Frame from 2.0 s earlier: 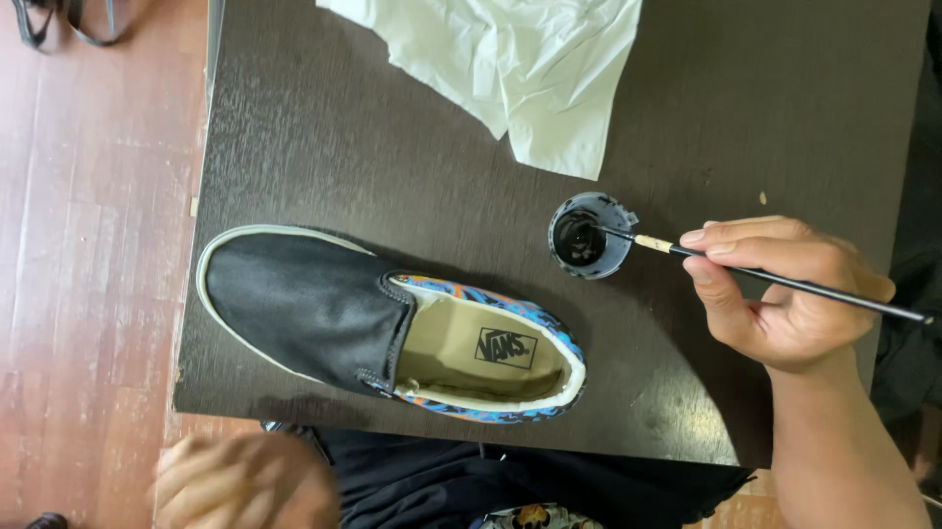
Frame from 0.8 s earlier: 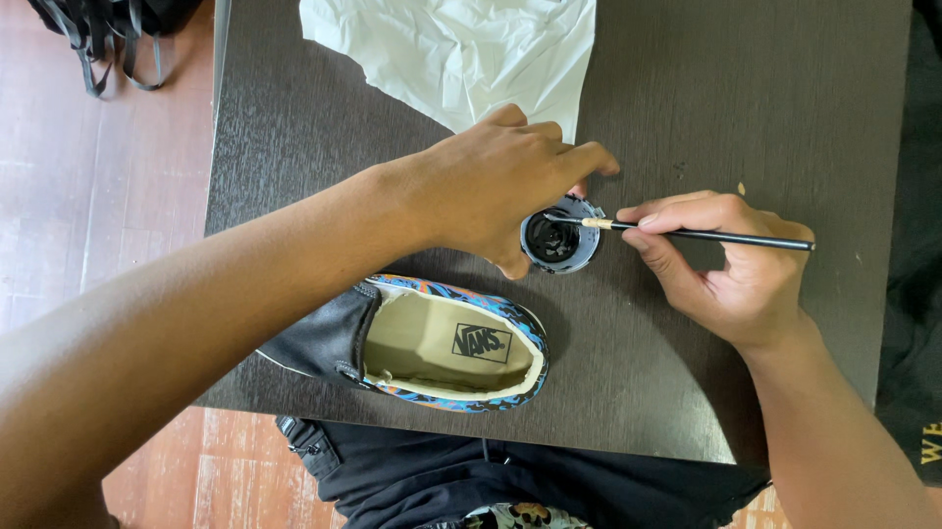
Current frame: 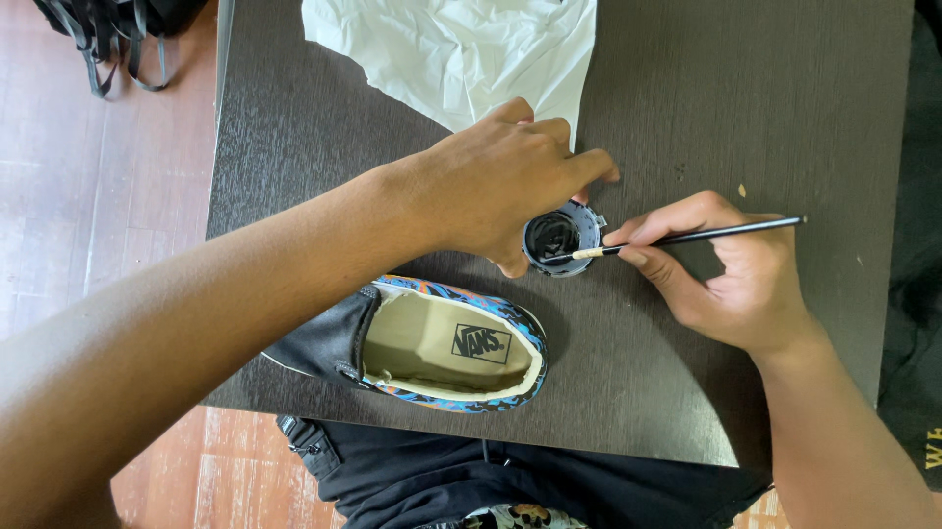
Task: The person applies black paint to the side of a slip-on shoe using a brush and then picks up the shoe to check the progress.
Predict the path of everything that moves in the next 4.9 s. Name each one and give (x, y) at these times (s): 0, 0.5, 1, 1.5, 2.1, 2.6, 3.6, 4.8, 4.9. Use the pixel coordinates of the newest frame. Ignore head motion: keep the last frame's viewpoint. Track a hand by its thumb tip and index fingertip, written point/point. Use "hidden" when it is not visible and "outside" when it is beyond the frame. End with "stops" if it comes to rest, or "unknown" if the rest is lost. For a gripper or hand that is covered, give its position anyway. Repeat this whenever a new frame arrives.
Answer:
black slip-on shoe with blue pattern: (375, 335) (375, 335) (375, 335) (360, 337) (382, 283) (385, 283) (389, 277) stops
thin black paintbrush: (674, 240) (727, 163) (814, 284) (778, 418) (709, 446) (679, 449) (675, 451) (660, 465) (660, 469)
left hand: (509, 276)/(605, 175) (501, 248)/(613, 133) (438, 491)/(454, 424) (526, 384)/(482, 384) (544, 313)/(517, 307) (558, 309)/(518, 310) (545, 302)/(530, 293) (532, 295)/(525, 293) (536, 296)/(527, 292)
right hand: (628, 248)/(640, 235) (706, 165)/(717, 159) (889, 279)/(882, 253) (796, 431)/(821, 430) (716, 459)/(753, 459) (665, 451)/(707, 460) (658, 450)/(699, 461) (638, 463)/(680, 472) (636, 461)/(677, 472)

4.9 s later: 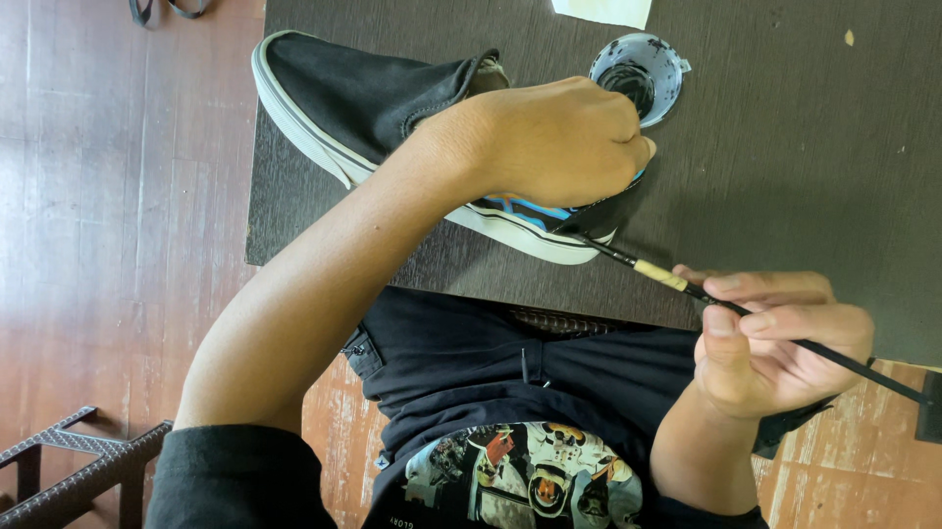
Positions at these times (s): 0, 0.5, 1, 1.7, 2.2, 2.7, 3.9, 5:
thin black paintbrush: (746, 314) (743, 316) (740, 321) (762, 307) (768, 316) (756, 310) (761, 308) (766, 319)
left hand: (605, 161)/(595, 159) (611, 162)/(599, 159) (606, 160)/(594, 158) (620, 162)/(590, 156) (627, 166)/(600, 156) (637, 163)/(593, 165) (629, 169)/(605, 155) (627, 166)/(597, 159)
right hand: (719, 306)/(764, 319) (713, 310)/(755, 324) (710, 314)/(757, 328) (757, 308)/(803, 326) (750, 313)/(798, 325) (735, 304)/(778, 319) (736, 299)/(778, 308) (749, 313)/(790, 324)

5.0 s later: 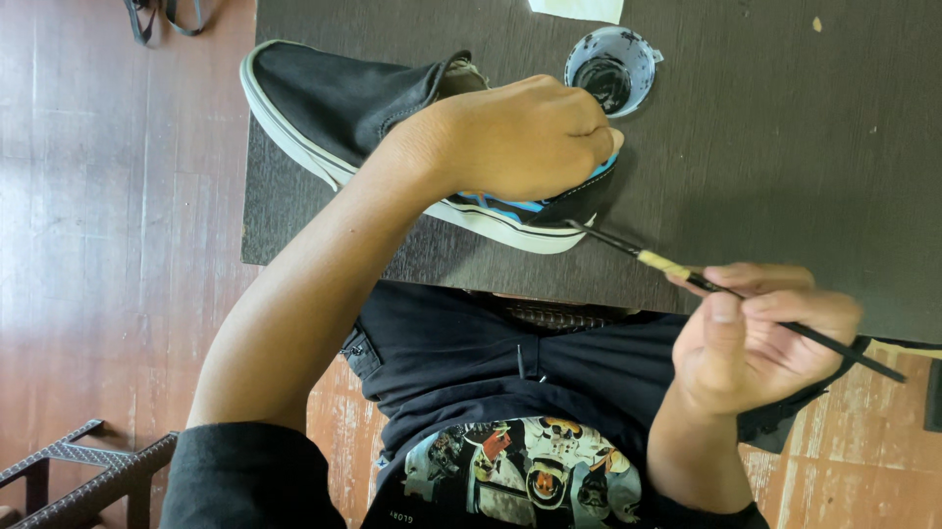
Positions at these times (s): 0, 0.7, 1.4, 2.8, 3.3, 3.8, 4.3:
black slip-on shoe with blue pattern: (427, 145) (423, 146) (422, 149) (412, 176) (407, 186) stops
thin black paintbrush: (736, 298) (729, 293) (743, 285) (862, 177) (767, 40) (747, 60) (735, 91)
left hand: (600, 157)/(573, 151) (597, 146)/(557, 161) (601, 144)/(562, 174) (571, 221)/(526, 243) (524, 144)/outside (567, 133)/outside (566, 139)/outside
right hand: (718, 293)/(759, 302) (710, 280)/(752, 287) (726, 284)/(764, 289) (888, 186)/(914, 171) (725, 45)/(733, 41) (712, 58)/(712, 62) (711, 79)/(706, 78)

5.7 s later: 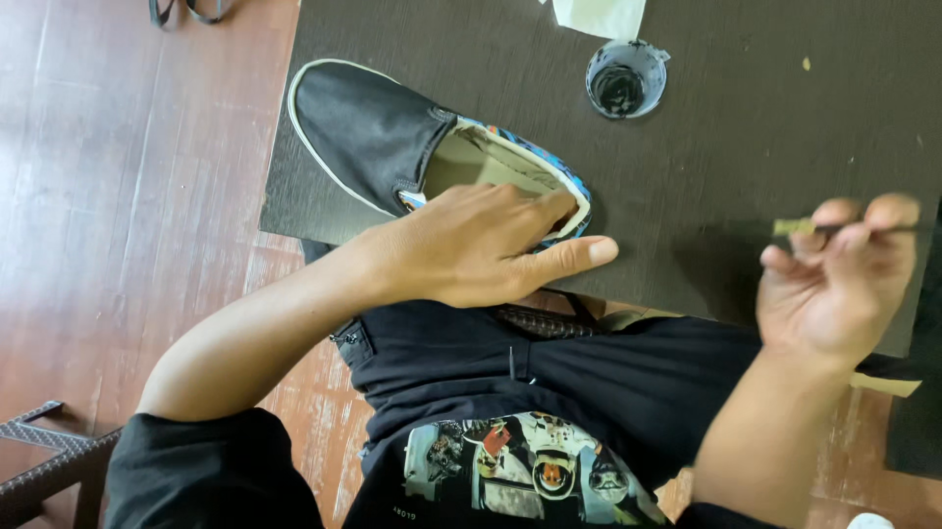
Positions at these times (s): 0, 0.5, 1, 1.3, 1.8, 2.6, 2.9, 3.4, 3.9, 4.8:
black slip-on shoe with blue pattern: (439, 165) (452, 146) (460, 137) (457, 135) (456, 133) (453, 134) (461, 135) stops
thin black paintbrush: (832, 228) (803, 284) (793, 261) (772, 260) (781, 256) (784, 263) (796, 260) (778, 268) (729, 322) (715, 328)
left hand: (602, 258)/(539, 245) (582, 166)/(572, 166) (594, 128)/(581, 145) (594, 131)/(589, 140) (597, 137)/(591, 141) (592, 146)/(586, 143) (601, 142)/(592, 144) (609, 147)/(596, 140) (607, 153)/(607, 140) (604, 156)/(612, 138)
right hand: (845, 237)/(867, 220) (830, 289)/(837, 281) (810, 255)/(808, 268) (780, 245)/(790, 261) (786, 241)/(796, 254) (784, 247)/(792, 260) (796, 246)/(806, 259) (773, 248)/(786, 257) (705, 292)/(695, 302) (696, 301)/(682, 317)

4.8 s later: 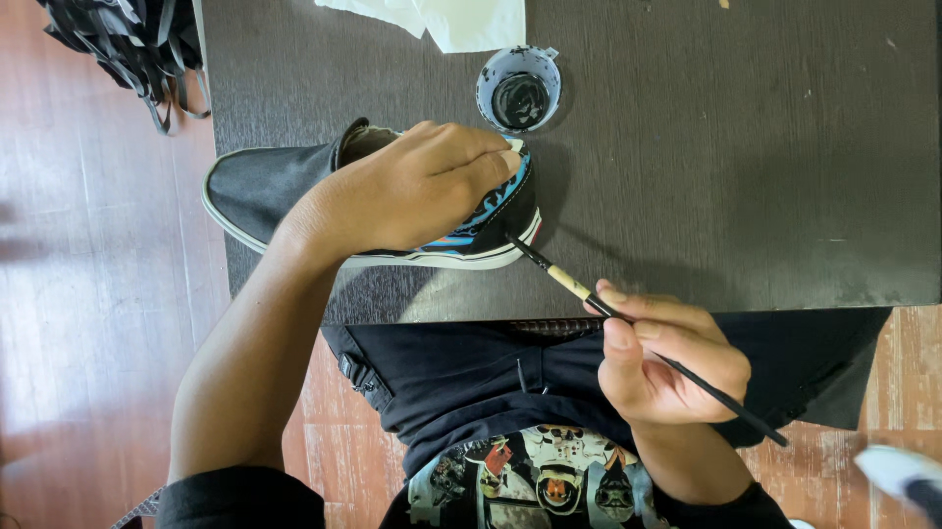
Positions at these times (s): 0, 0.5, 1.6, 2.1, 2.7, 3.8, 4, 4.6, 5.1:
thin black paintbrush: (646, 338) (672, 313) (720, 259) (712, 237) (719, 221) (713, 224) (701, 239) (702, 241) (704, 246)
left hand: (496, 182)/(502, 159) (497, 181)/(504, 160) (469, 155)/(476, 167) (476, 156)/(475, 169) (480, 156)/(474, 171) (495, 160)/(500, 152) (494, 161)/(504, 148) stops
right hand: (613, 317)/(617, 329) (636, 296)/(640, 289) (695, 258)/(759, 257) (673, 225)/(722, 229) (694, 209)/(735, 216) (696, 208)/(731, 220) (687, 220)/(721, 226) (683, 226)/(718, 232) (682, 228)/(717, 233)

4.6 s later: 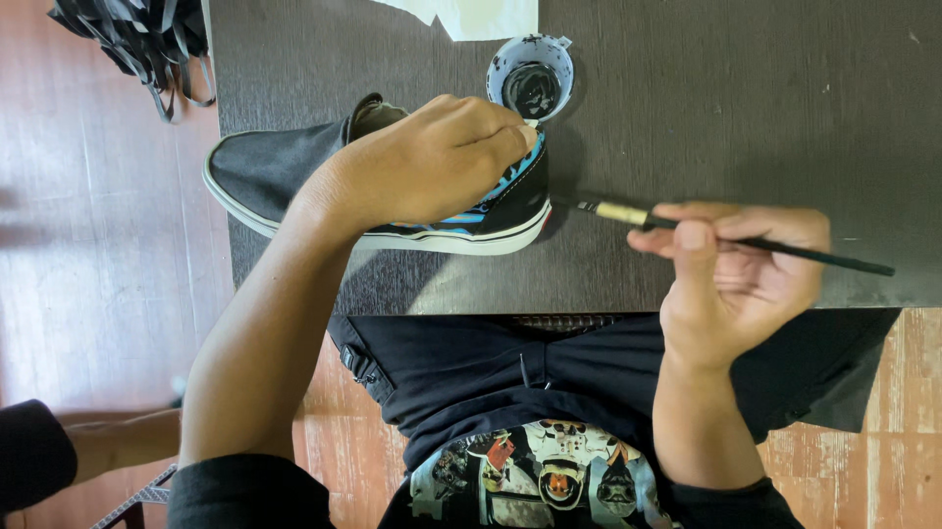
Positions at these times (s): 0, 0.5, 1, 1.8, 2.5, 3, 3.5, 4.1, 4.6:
thin black paintbrush: (721, 235) (724, 240) (721, 239) (719, 243) (706, 247) (708, 233) (730, 221) (731, 222) (721, 215)
left hand: (505, 152)/(523, 134) (509, 153)/(521, 133) (503, 154)/(505, 147) (487, 139)/(486, 153) (486, 138)/(490, 147) (487, 140)/(493, 148) (484, 139)/(490, 148) (488, 141)/(491, 148) (493, 142)/(489, 152)
right hand: (703, 219)/(738, 226) (702, 221)/(737, 228) (700, 225)/(735, 228) (695, 236)/(738, 233) (670, 239)/(717, 235) (670, 225)/(711, 227) (693, 210)/(732, 216) (699, 211)/(737, 213) (690, 205)/(726, 209)

